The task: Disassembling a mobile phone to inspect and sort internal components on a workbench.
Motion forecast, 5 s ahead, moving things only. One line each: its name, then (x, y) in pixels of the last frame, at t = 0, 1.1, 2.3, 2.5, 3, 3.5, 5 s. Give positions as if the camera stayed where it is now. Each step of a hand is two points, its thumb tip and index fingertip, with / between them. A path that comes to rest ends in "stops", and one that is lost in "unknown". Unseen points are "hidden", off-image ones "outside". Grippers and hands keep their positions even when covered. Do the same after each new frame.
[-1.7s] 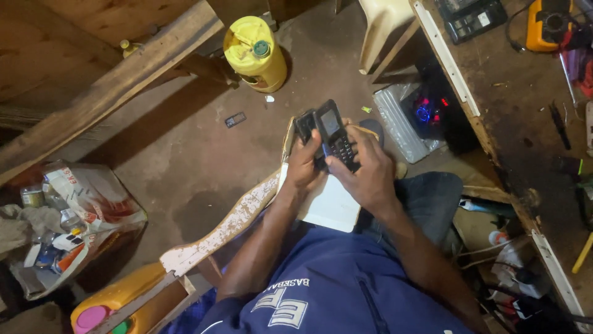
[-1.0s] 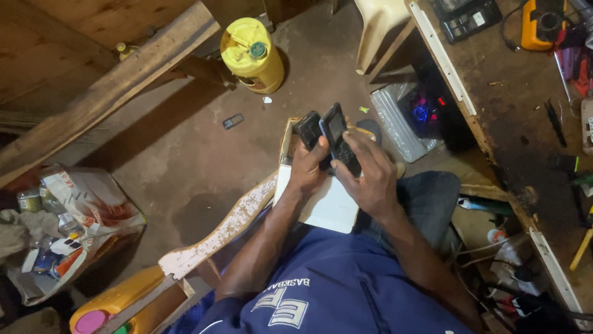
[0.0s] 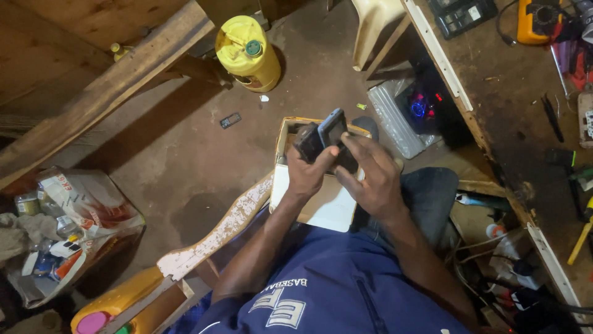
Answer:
black phone with open back: (309, 144) (327, 170) (330, 172) (317, 151) (308, 142) (312, 150) (295, 148)
blue keypad phone: (337, 139) (356, 157) (389, 158) (379, 147) (346, 148) (351, 159) (349, 158)
left hand: (334, 146)/(329, 136) (352, 167)/(351, 157) (357, 176)/(352, 163) (347, 159)/(341, 148) (336, 149)/(330, 123) (340, 157)/(344, 140) (311, 142)/(318, 129)
right hand: (334, 163)/(342, 135) (353, 163)/(347, 145) (419, 155)/(407, 144) (389, 150)/(396, 121) (350, 158)/(357, 143) (351, 165)/(358, 150) (365, 176)/(370, 156)

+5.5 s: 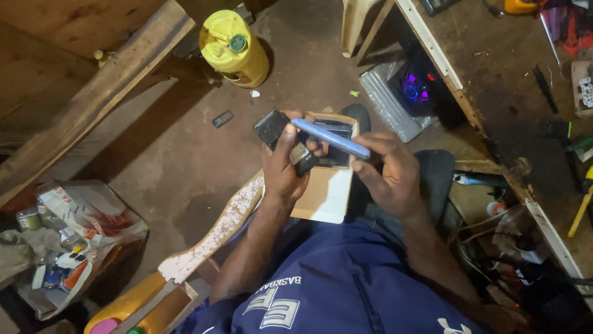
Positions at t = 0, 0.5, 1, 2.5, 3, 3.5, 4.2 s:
black phone with open back: (283, 141) (286, 145) (287, 146) (311, 153) (318, 163) (322, 163) (311, 144)
blue keypad phone: (331, 140) (333, 143) (349, 144) (356, 152) (364, 163) (366, 162) (407, 118)
left hand: (291, 127)/(299, 115) (293, 130)/(301, 117) (316, 143)/(315, 126) (332, 148)/(337, 136) (340, 159)/(346, 147) (347, 163)/(352, 150) (283, 123)/(333, 109)
right hand: (350, 165)/(358, 137) (358, 163)/(359, 139) (372, 163)/(370, 143) (366, 161)/(361, 141) (375, 173)/(369, 151) (371, 173)/(366, 146) (435, 128)/(444, 114)

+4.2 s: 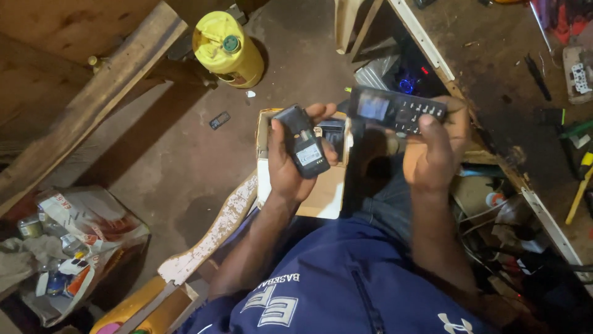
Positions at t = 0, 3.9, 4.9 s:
black phone with open back: (302, 141) (247, 139) (249, 141)
blue keypad phone: (397, 111) (453, 24) (453, 24)
left hand: (273, 121)/(322, 105) (222, 127)/(258, 113) (225, 128)/(261, 115)

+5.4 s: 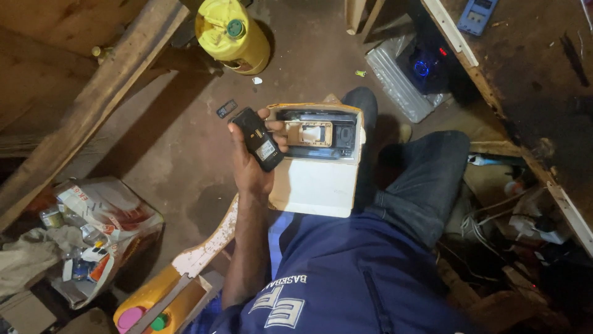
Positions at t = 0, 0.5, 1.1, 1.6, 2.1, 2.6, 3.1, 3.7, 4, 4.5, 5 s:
black phone with open back: (257, 139) (255, 136) (252, 144) (254, 144) (284, 141) (294, 146) (298, 146) (287, 142) (286, 143) (277, 144) (293, 142)
small blue circuit board: hidden hidden hidden (304, 113) (322, 134) (339, 141) (344, 141) (470, 79) (505, 44) stops
left hand: (231, 127)/(267, 112) (227, 123)/(263, 107) (229, 131)/(260, 118) (242, 130)/(267, 123) (313, 144)/(304, 123) (322, 149)/(318, 129) (326, 150)/(323, 128) (306, 137)/(306, 127) (301, 137)/(303, 127) (290, 137)/(292, 127) (256, 128)/(310, 118)

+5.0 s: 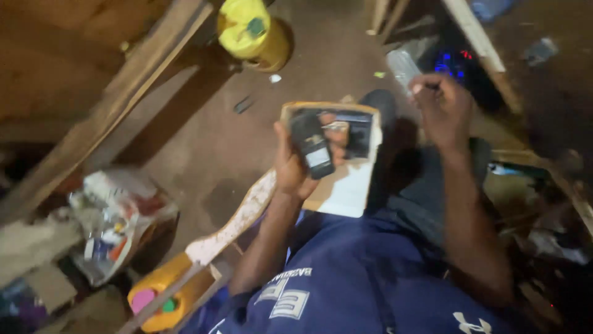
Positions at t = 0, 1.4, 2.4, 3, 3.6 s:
black phone with open back: (311, 144) (267, 139) (272, 145) (295, 144) (299, 146)
left hand: (275, 128)/(329, 121) (236, 132)/(273, 114) (243, 134)/(279, 120) (320, 151)/(313, 131) (326, 148)/(320, 128)
right hand: (415, 88)/(414, 86) (371, 118)/(368, 111) (341, 127)/(346, 123) (343, 151)/(343, 152) (351, 150)/(360, 122)

